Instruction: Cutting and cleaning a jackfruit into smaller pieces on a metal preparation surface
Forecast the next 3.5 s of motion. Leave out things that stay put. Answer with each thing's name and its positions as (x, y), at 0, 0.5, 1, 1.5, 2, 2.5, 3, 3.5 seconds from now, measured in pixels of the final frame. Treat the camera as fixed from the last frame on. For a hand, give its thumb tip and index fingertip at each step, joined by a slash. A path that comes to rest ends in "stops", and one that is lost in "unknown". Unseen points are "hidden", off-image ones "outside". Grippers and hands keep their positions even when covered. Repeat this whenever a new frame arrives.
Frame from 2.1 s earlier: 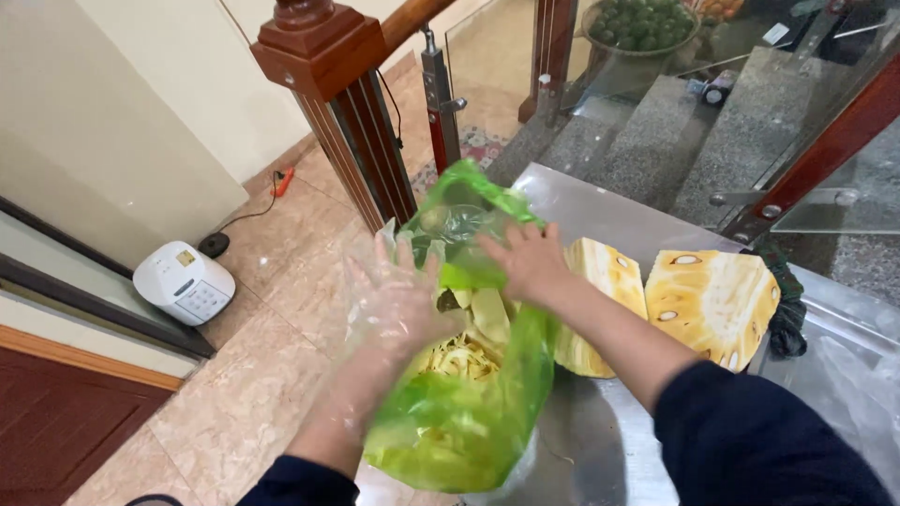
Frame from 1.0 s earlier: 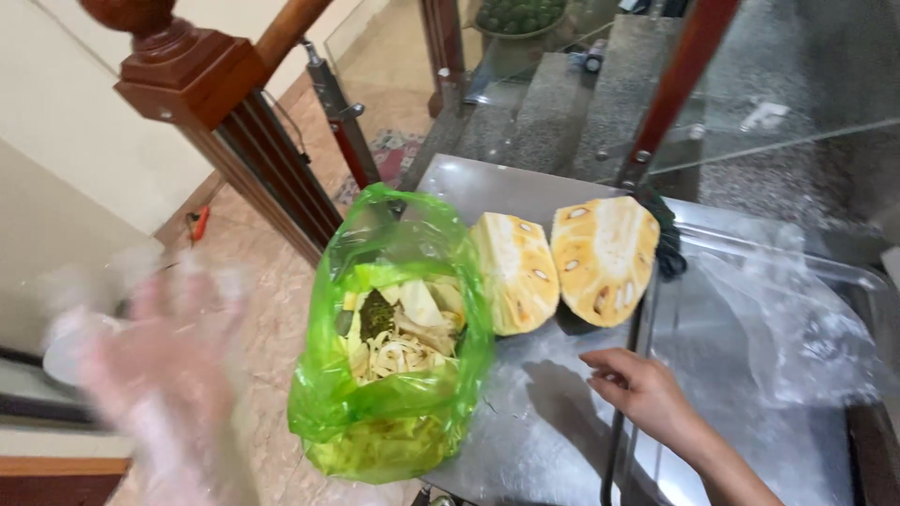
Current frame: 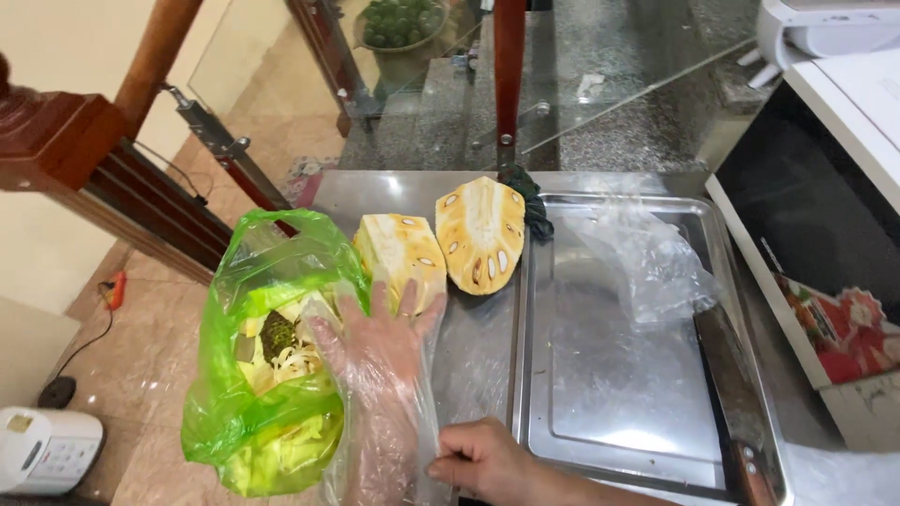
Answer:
jackfruit wedge: (404, 256) (404, 256) (394, 269) (402, 264) (545, 340) (541, 350) stops
left hand: (312, 322)/(341, 286) (422, 356)/(435, 347) (383, 309)/(393, 296) (386, 327)/(402, 303) unknown
right hand: (430, 468)/(463, 468) (430, 193)/(434, 199) (364, 198)/(378, 209) (385, 172)/(405, 181) (598, 223)/(579, 250) (575, 242)/(565, 275) (591, 256)/(591, 261) (629, 320)/(624, 324)

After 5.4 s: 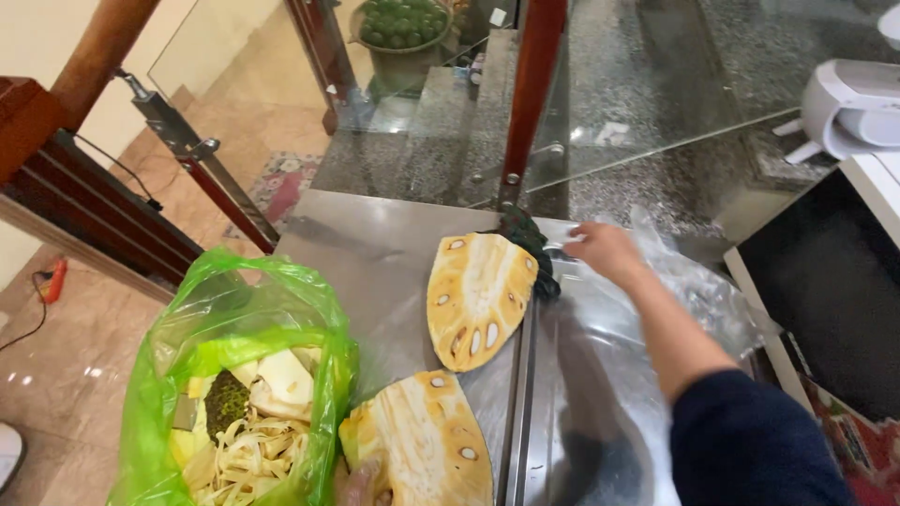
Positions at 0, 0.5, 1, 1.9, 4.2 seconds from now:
jackfruit wedge: hidden hidden (407, 464) (407, 464) outside
dark patterned cloth: (529, 246) (541, 214) (672, 232) (594, 401) outside
right hand: (563, 249)/(572, 236) (570, 180)/(574, 181) (705, 140)/(711, 150) (640, 406)/(648, 388) (471, 398)/(456, 410)

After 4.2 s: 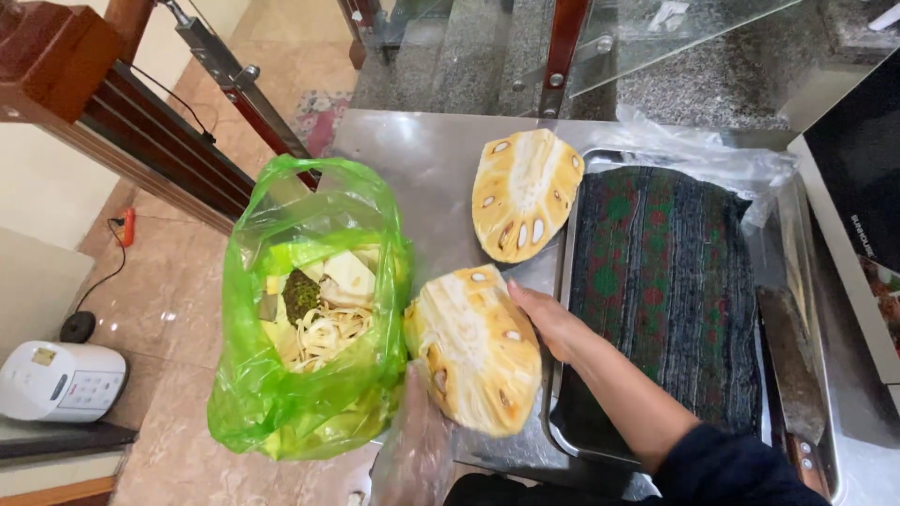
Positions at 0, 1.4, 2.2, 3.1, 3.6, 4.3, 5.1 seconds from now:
jackfruit wedge: (475, 347) (668, 283) (662, 297) (796, 324) (826, 335) (823, 326) (813, 318)
wooden-handled cleaver: (795, 387) (779, 384) (770, 340) (876, 408) outside outside (869, 380)
left hand: (420, 377)/(464, 349) (590, 247)/(573, 243) (608, 248)/(584, 233) (708, 291)/(687, 242) (726, 296)/(708, 244) (724, 288)/(705, 242) (735, 274)/(716, 232)
right hand: (509, 282)/(494, 298) (734, 455)/(793, 410) (741, 411)/(781, 358) (787, 458)/(826, 389) (787, 451)/(821, 379) (780, 432)/(803, 357) (763, 432)/(783, 356)

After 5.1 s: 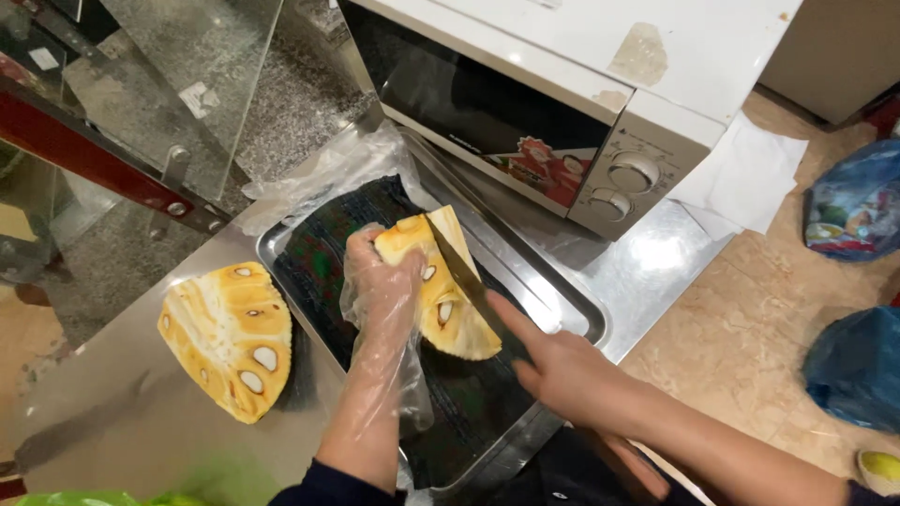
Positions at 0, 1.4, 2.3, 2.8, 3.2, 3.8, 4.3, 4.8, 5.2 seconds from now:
jackfruit wedge: (440, 285) (453, 281) (412, 281) (399, 284) (395, 285) (389, 285) (391, 289) (391, 302) (369, 315)
wooden-handled cleaver: (489, 312) (532, 354) (502, 329) (491, 335) (495, 345) (503, 347) (502, 343) (518, 314) (482, 311)
left hand: (414, 257)/(378, 237) (427, 244)/(401, 220) (374, 241)/(355, 226) (366, 243)/(347, 232) (356, 236)/(338, 225) (351, 239)/(336, 231) (350, 250)/(336, 240) (335, 272)/(321, 262) (301, 269)/(325, 275)
right hand: (515, 364)/(485, 290) (595, 422)/(539, 351) (590, 399)/(535, 348) (587, 403)/(531, 351) (577, 404)/(528, 358) (586, 401)/(540, 365) (583, 389)/(536, 362) (550, 363)/(530, 297) (510, 358)/(489, 292)

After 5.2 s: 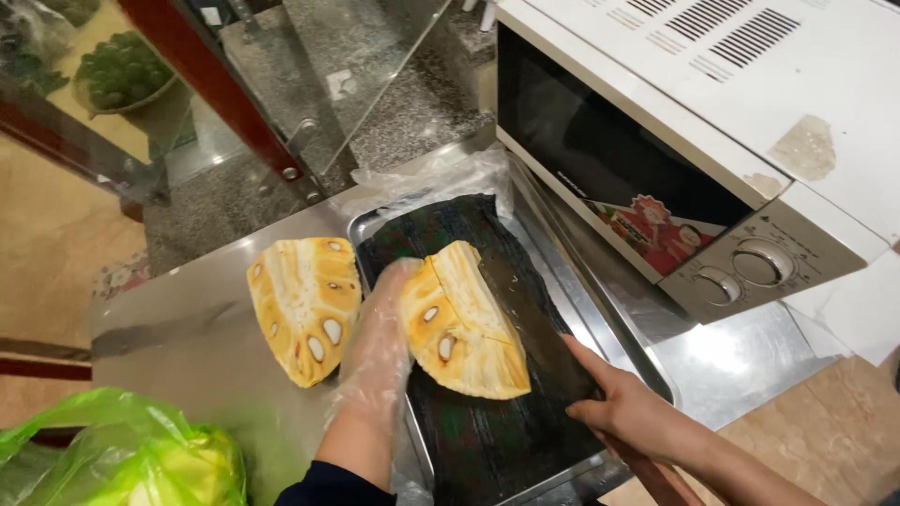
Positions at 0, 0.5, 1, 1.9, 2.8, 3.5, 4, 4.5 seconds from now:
jackfruit wedge: (458, 323) (422, 276) (433, 296) (428, 362) (419, 331) (453, 328) (449, 338) (449, 336)
wooden-handled cleaver: (551, 351) (507, 295) (538, 338) (507, 340) (485, 308) (497, 307) (553, 354) (535, 343)
left hand: (412, 263)/(429, 274) (370, 274)/(339, 249) (373, 306)/(375, 278) (383, 354)/(375, 344) (393, 383)/(362, 377) (441, 301)/(409, 275) (454, 317)/(405, 285) (425, 314)/(388, 283)
right hand: (570, 408)/(562, 335) (544, 359)/(517, 286) (575, 384)/(541, 318) (495, 373)/(499, 352) (482, 355)/(482, 324) (511, 346)/(503, 302) (575, 381)/(551, 320) (540, 358)/(524, 298)

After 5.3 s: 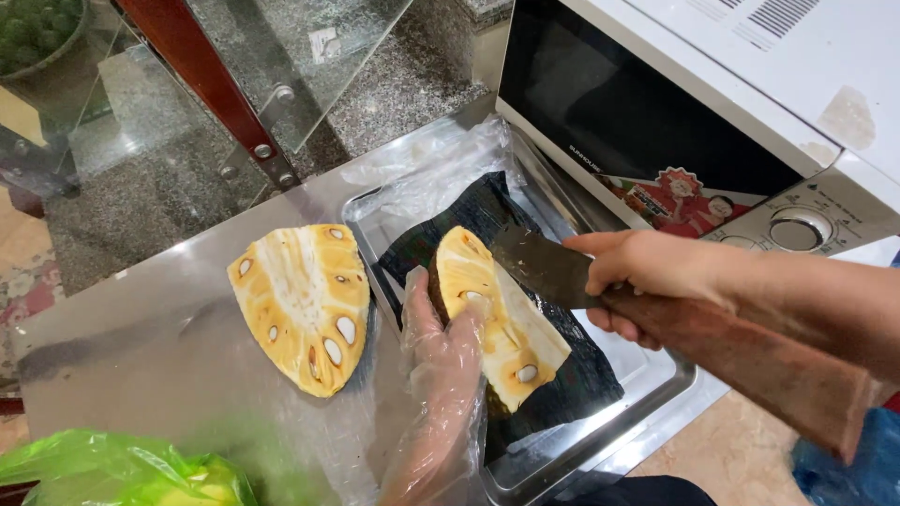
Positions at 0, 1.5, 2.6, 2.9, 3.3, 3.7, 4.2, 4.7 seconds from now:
jackfruit wedge: (499, 320) (499, 316) (510, 317) (500, 317) (487, 321) (478, 322) (498, 317) (499, 310)
wooden-handled cleaver: (584, 285) (584, 330) (575, 361) (554, 358) (524, 386) (518, 400) (523, 373) (522, 377)
left hand: (467, 308)/(420, 274) (479, 299)/(436, 265) (489, 298)/(440, 261) (477, 302)/(435, 261) (468, 306)/(420, 271) (455, 308)/(415, 269) (478, 295)/(428, 265) (479, 290)/(431, 256)
right hand: (598, 289)/(568, 240) (618, 359)/(565, 287) (630, 442)/(570, 335) (641, 468)/(572, 360) outside/(560, 405) outside/(554, 433) (598, 495)/(545, 392) (591, 491)/(546, 396)

